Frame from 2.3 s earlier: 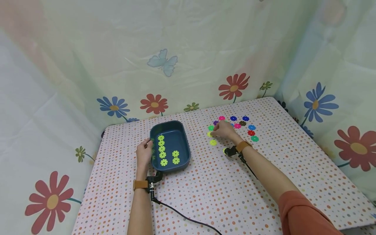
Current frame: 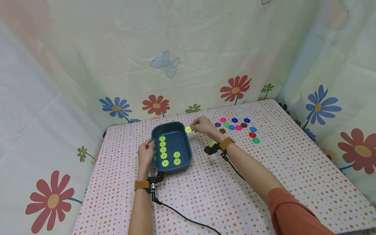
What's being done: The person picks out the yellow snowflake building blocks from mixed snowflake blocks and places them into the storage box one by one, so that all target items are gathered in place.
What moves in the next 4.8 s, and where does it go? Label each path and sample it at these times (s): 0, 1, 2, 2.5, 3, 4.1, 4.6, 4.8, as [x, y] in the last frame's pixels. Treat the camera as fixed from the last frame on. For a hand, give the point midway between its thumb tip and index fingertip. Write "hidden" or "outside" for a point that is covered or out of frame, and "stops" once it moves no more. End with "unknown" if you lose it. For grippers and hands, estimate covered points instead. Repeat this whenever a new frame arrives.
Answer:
yellow snowflake block: [188, 130] [173, 140] [175, 148] stops
right hand: [199, 128] [184, 138] [181, 140] [180, 140] [182, 135] [220, 125] [237, 132] [240, 137]

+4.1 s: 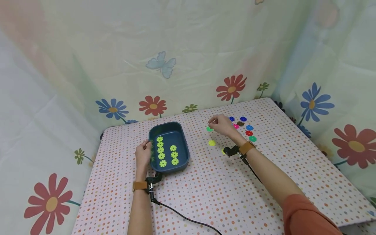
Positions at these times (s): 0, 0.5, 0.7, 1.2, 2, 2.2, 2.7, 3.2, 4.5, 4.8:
yellow snowflake block: [224, 151] [224, 151] [224, 151] [225, 151] [224, 150] [223, 148] [215, 137] [196, 129] [169, 141] [171, 141]
right hand: [217, 124] [233, 131] [237, 136] [235, 149] [233, 150] [234, 147] [226, 135] [206, 127] [180, 136] [179, 137]

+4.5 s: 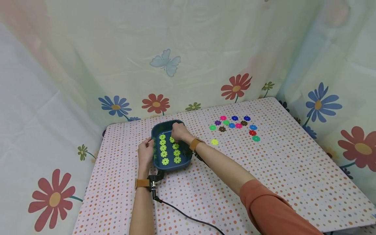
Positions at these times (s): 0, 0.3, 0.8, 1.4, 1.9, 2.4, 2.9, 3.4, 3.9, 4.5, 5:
right hand: [183, 134] [181, 135] [181, 136] [180, 134] [181, 134] [191, 125] [217, 124] [229, 131] [225, 140] [223, 142] [225, 132]

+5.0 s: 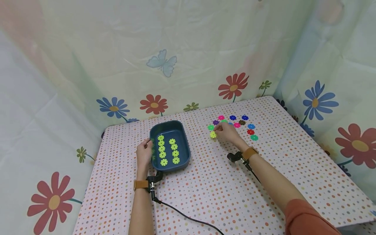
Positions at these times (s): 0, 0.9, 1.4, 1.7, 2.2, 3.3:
yellow snowflake block: [213, 135] [182, 126] [169, 130] [170, 132] [170, 135] [170, 137]
right hand: [223, 132] [192, 123] [180, 128] [181, 128] [179, 129] [179, 130]

